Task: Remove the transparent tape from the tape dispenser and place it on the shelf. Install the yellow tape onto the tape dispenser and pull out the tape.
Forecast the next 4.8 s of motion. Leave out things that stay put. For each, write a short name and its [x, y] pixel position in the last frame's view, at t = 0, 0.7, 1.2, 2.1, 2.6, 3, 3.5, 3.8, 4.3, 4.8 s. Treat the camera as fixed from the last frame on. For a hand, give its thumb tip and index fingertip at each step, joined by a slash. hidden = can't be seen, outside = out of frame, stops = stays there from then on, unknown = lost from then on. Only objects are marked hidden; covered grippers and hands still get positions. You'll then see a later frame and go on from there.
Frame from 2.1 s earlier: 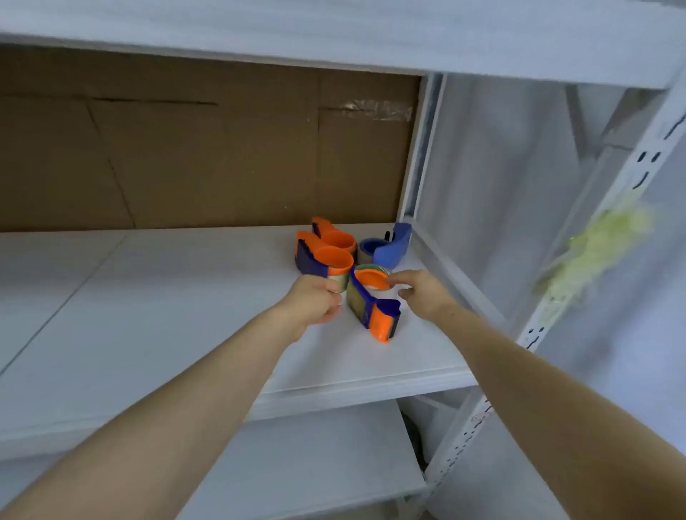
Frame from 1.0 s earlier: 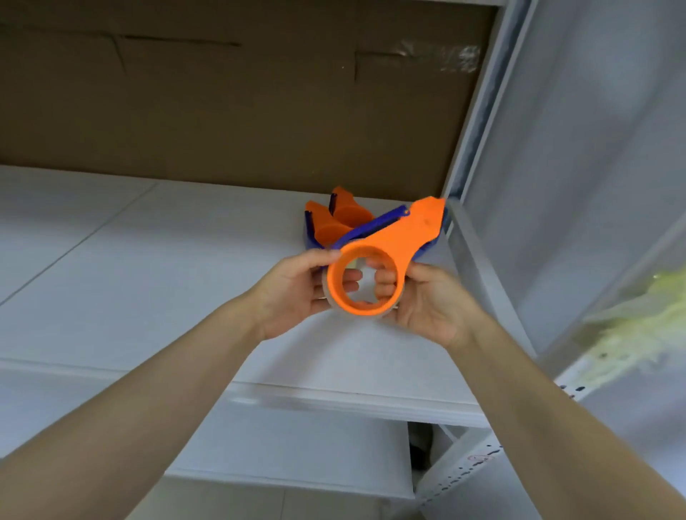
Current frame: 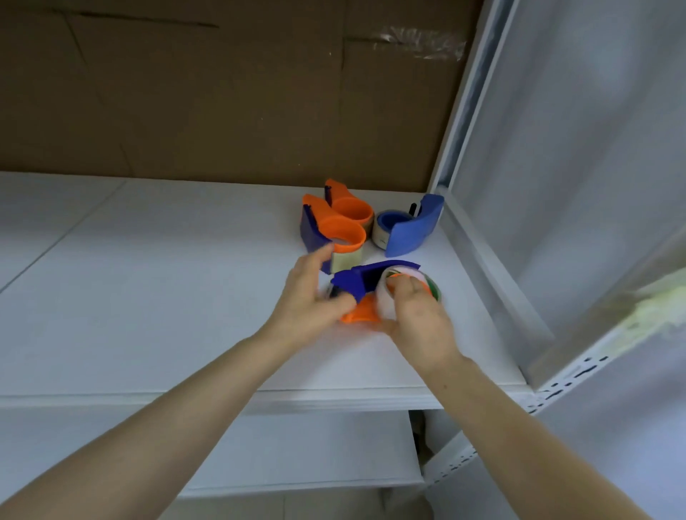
transparent tape roll: [405, 293] [414, 289] [330, 237] outside outside outside outside outside stops
left hand: [360, 292]/[339, 242] [387, 317]/[365, 249] [282, 244]/[295, 238] outside outside outside outside outside outside outside
right hand: [378, 315]/[386, 274] [393, 303]/[398, 282] [342, 243]/[343, 228] outside outside outside outside outside outside outside

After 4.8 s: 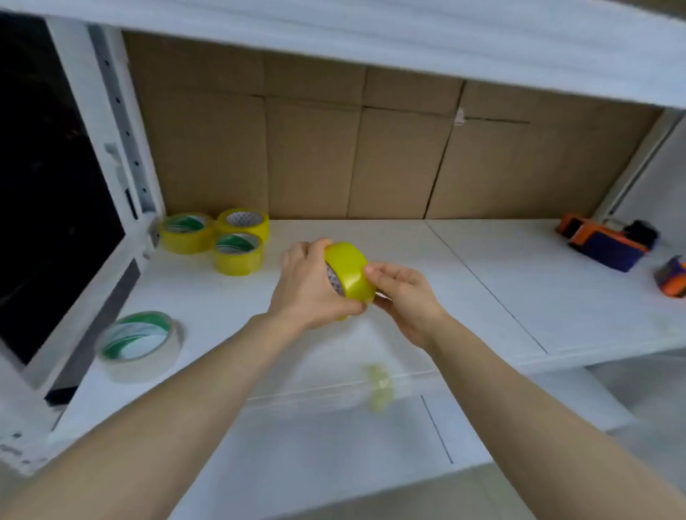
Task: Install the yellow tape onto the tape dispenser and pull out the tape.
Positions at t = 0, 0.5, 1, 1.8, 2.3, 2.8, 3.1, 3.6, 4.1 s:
orange and blue tape dispenser: [673, 278] [673, 278] [673, 278] [676, 280] [684, 292] outside [680, 292] outside outside
yellow tape roll: [347, 274] [655, 301] outside outside outside outside outside outside outside
left hand: [366, 308]/[334, 242] outside/[653, 250] outside outside/[685, 259] outside outside outside outside outside
right hand: [364, 271]/[357, 272] outside/[670, 302] outside outside outside outside outside outside outside

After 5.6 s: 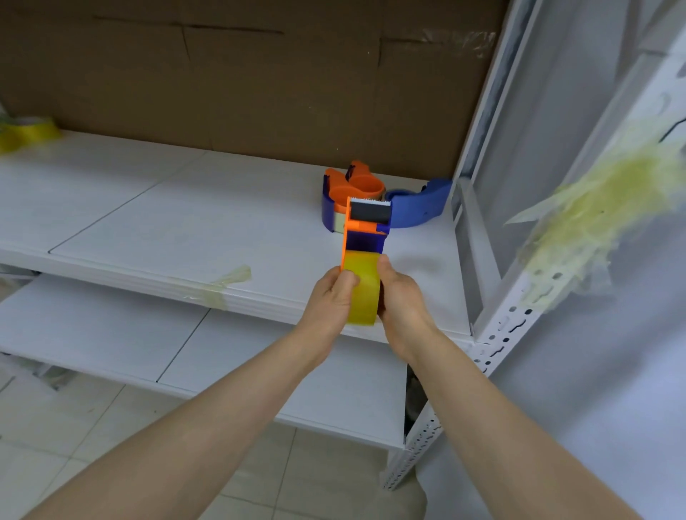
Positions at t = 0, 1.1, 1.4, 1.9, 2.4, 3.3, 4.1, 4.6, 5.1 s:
orange and blue tape dispenser: [366, 244] [367, 237] [369, 237] [359, 231] [357, 231] [341, 233] [343, 234] [344, 235] [348, 241]
yellow tape roll: [361, 287] [361, 281] [363, 280] [353, 276] [352, 275] [339, 275] [338, 276] [343, 279] [342, 282]
left hand: [355, 271]/[366, 277] [350, 255]/[363, 271] [363, 259]/[372, 268] [352, 251]/[365, 260] [345, 258]/[358, 267] [341, 259]/[351, 261] [341, 259]/[351, 257] [345, 264]/[351, 263] [350, 271]/[349, 269]
right hand: [378, 252]/[358, 262] [364, 260]/[350, 265] [381, 245]/[359, 246] [363, 258]/[343, 265] [365, 246]/[346, 260] [350, 281]/[337, 275] [355, 266]/[355, 235] [345, 245]/[340, 241] [358, 246]/[359, 247]

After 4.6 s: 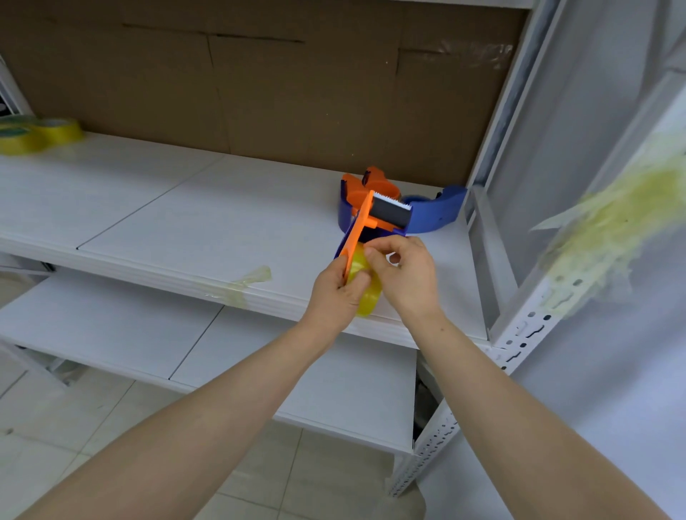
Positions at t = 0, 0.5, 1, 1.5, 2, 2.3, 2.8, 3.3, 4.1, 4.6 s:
orange and blue tape dispenser: [367, 238] [370, 244] [359, 235] [364, 232] [365, 234] [366, 235] [365, 234] [365, 231] [357, 236] [348, 234]
left hand: [367, 266]/[373, 265] [371, 274]/[371, 272] [356, 262]/[369, 262] [367, 264]/[376, 264] [374, 263]/[377, 255] [378, 264]/[382, 261] [385, 272]/[383, 254] [381, 271]/[378, 253] [365, 268]/[373, 260] [359, 255]/[364, 250]
right hand: [367, 248]/[362, 244] [380, 250]/[380, 251] [369, 268]/[358, 260] [364, 249]/[360, 249] [382, 256]/[376, 246] [375, 249]/[373, 239] [382, 230]/[384, 237] [375, 239]/[371, 240] [374, 228]/[372, 232] [371, 251]/[382, 247]

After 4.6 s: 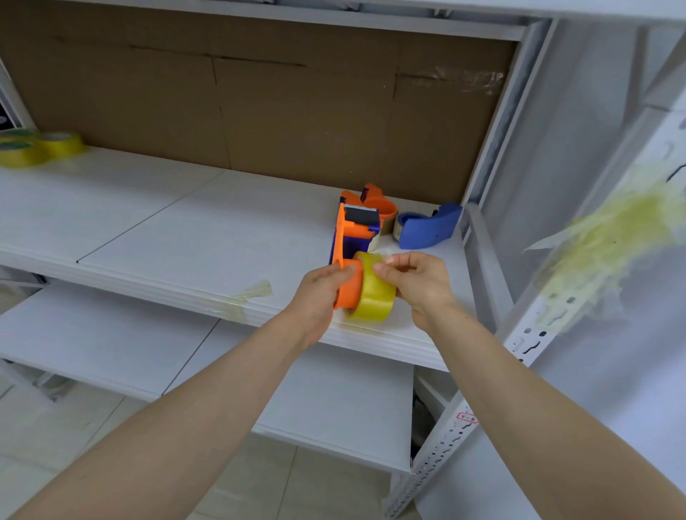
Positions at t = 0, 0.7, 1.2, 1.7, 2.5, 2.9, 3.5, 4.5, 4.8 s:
orange and blue tape dispenser: [352, 252] [324, 262] stops
yellow tape roll: [372, 286] [397, 290] [369, 262] [377, 264] [381, 248] [382, 248] [381, 248] [382, 237] [380, 239]
left hand: [360, 271]/[364, 266] [354, 271]/[354, 261] [383, 283]/[362, 225] [391, 262]/[385, 251] [399, 276]/[401, 276] [399, 281]/[400, 281] [397, 288]/[398, 284] [393, 275]/[397, 273] [393, 273]/[395, 274]
right hand: [371, 267]/[382, 264] [396, 269]/[404, 263] [390, 260]/[393, 260] [394, 246]/[390, 245] [402, 238]/[399, 235] [404, 229]/[399, 229] [406, 238]/[392, 237] [404, 251]/[385, 224] [401, 255]/[382, 225]

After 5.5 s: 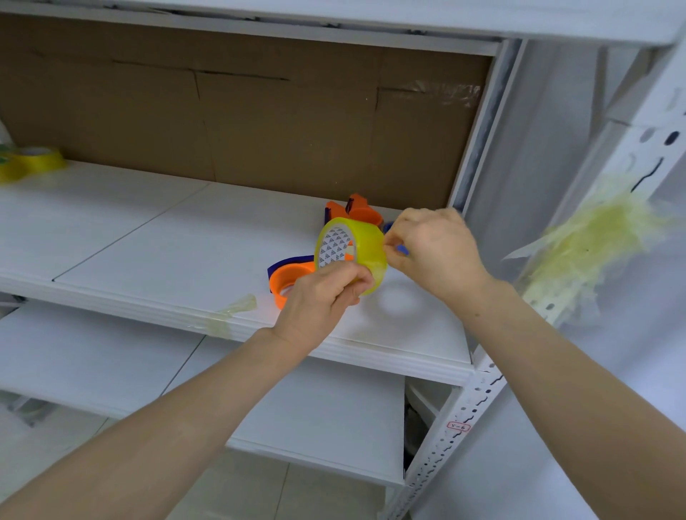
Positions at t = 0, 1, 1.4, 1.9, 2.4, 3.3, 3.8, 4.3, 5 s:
yellow tape roll: [350, 255] [362, 279] [364, 285] [364, 286] [368, 287] [375, 261] [375, 258] [369, 259] [367, 267]
left hand: [363, 282]/[367, 283] [351, 239]/[346, 239] [352, 240]/[346, 239] [355, 241]/[351, 241] [367, 251]/[367, 249] [392, 265]/[362, 222] [393, 266]/[370, 217] [382, 253]/[365, 208] [393, 259]/[380, 213]
right hand: [390, 237]/[389, 238] [374, 218]/[379, 222] [378, 220]/[374, 226] [372, 240]/[371, 231] [369, 240]/[373, 217] [381, 205]/[373, 210] [379, 204]/[375, 210] [380, 202]/[372, 206] [388, 160]/[376, 152]

